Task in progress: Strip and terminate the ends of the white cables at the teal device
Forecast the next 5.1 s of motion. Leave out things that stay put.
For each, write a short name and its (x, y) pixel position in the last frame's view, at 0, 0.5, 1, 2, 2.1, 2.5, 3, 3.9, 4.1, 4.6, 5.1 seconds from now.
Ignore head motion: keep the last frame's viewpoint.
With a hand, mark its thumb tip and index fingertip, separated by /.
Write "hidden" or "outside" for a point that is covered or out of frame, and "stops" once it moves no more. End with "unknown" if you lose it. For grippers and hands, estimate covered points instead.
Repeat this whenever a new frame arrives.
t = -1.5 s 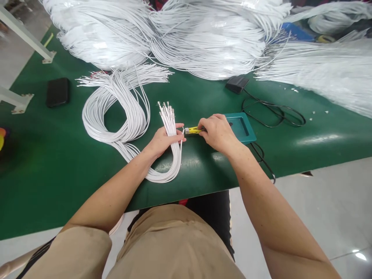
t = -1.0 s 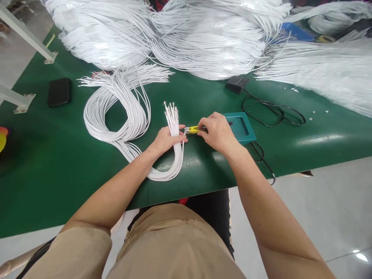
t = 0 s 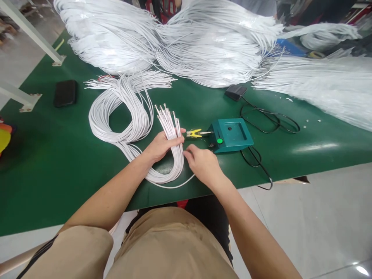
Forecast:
left hand: (184, 139)/(184, 132) (184, 137)/(177, 135) (185, 141)/(179, 138) (187, 142)/(180, 139) (187, 142)/(180, 140) (188, 143)/(187, 133) (188, 144)/(190, 133) (186, 140)/(184, 130) stops
right hand: (185, 151)/(188, 153) (187, 138)/(187, 143) (192, 123)/(190, 130) (187, 134)/(185, 132) (186, 135)/(183, 128) (188, 136)/(188, 136) (187, 134)/(187, 136) (203, 134)/(199, 135) (204, 132)/(200, 135) (189, 128)/(187, 131) (200, 134)/(194, 131)

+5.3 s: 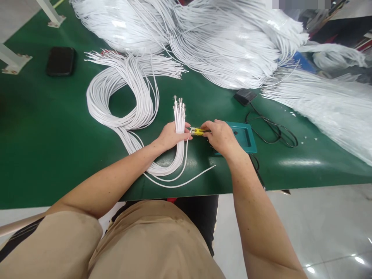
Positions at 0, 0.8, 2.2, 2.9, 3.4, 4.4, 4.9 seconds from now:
left hand: (191, 137)/(190, 127) (189, 137)/(188, 128) (192, 138)/(183, 136) (194, 141)/(187, 136) (193, 139)/(189, 132) (194, 137)/(190, 127) (189, 136)/(189, 127)
right hand: (206, 132)/(201, 130) (220, 126)/(223, 117) (190, 129)/(193, 130) (197, 117)/(190, 128) (198, 125)/(193, 130) (206, 133)/(204, 133) (210, 132)/(206, 134)

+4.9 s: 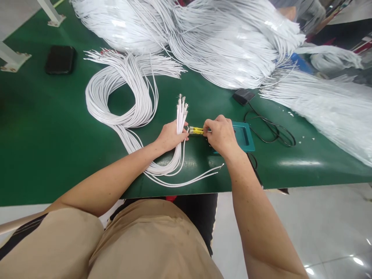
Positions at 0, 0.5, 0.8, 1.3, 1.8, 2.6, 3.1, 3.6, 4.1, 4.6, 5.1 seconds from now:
looped bundle of white cables: (180, 128) (180, 128) (175, 127) (177, 128) (178, 127) (178, 127) (179, 128) (175, 127) (176, 128) (172, 124) (177, 129)
left hand: (187, 134)/(188, 126) (188, 137)/(188, 127) (188, 134)/(188, 124) (190, 137)/(193, 124) (190, 137)/(192, 125) (190, 136)/(189, 126) (189, 138)/(189, 127) (189, 135)/(188, 121) (190, 136)/(190, 130) (188, 129)/(183, 126) (193, 141)/(186, 136)
right hand: (209, 130)/(205, 132) (219, 126)/(224, 116) (207, 131)/(206, 124) (200, 122)/(195, 127) (196, 128)/(194, 134) (203, 133)/(200, 130) (216, 126)/(219, 116) (180, 153)/(181, 155) (190, 138)/(188, 146) (183, 151)/(184, 157) (192, 125)/(195, 130)

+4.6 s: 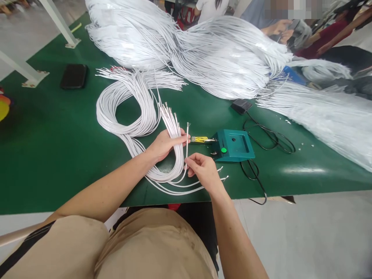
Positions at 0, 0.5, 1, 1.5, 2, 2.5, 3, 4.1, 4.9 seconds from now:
left hand: (190, 138)/(186, 135) (195, 149)/(188, 145) (195, 145)/(185, 142) (196, 147)/(186, 145) (196, 146)/(187, 143) (196, 145)/(197, 142) (195, 145)/(194, 137) (193, 146)/(192, 136) (193, 143)/(191, 134)
right hand: (186, 158)/(187, 164) (194, 135)/(196, 139) (195, 137)/(193, 139) (196, 131)/(195, 142) (199, 136)/(196, 140) (201, 137)/(197, 139) (203, 140)/(200, 136) (209, 137)/(205, 131) (187, 171)/(186, 176)

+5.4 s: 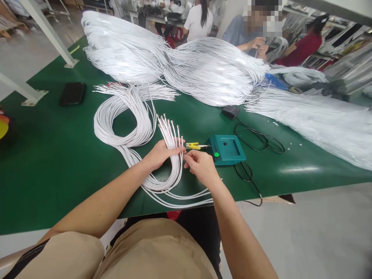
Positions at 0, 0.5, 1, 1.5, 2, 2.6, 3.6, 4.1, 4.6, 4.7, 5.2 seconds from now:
left hand: (185, 148)/(185, 142) (187, 151)/(180, 149) (189, 151)/(181, 148) (188, 151)/(180, 148) (188, 152)/(190, 141) (187, 153)/(189, 142) (188, 150)/(186, 142) (188, 150)/(188, 142) (186, 151)/(186, 141) stops
right hand: (185, 155)/(186, 164) (184, 141)/(185, 146) (188, 132)/(185, 142) (191, 140)/(189, 147) (191, 145)/(190, 149) (189, 146)/(190, 149) (197, 147)/(194, 145) (191, 141)/(189, 147) (198, 145)/(196, 143) (200, 146)/(197, 146) (201, 143)/(198, 141)

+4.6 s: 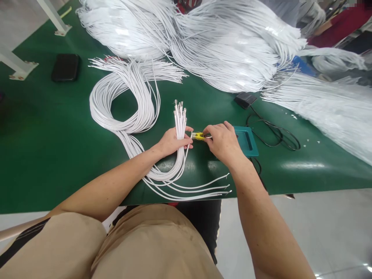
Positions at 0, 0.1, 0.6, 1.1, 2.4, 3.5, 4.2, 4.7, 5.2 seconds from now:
looped bundle of white cables: (181, 133) (180, 133) (181, 134) (177, 134) (181, 138) (184, 142) stops
left hand: (193, 142)/(193, 131) (192, 142)/(192, 131) (192, 143)/(191, 133) (192, 141)/(190, 130) (195, 146)/(189, 144) (198, 158)/(189, 148) (203, 158)/(191, 148) (200, 153)/(200, 137) (198, 156)/(203, 144)
right hand: (206, 136)/(203, 134) (208, 137)/(204, 137) (210, 134)/(207, 132) (206, 140)/(203, 133) (202, 167)/(197, 157) (195, 146)/(195, 149) (202, 137)/(198, 148) (202, 144)/(198, 144) (203, 143)/(199, 143)

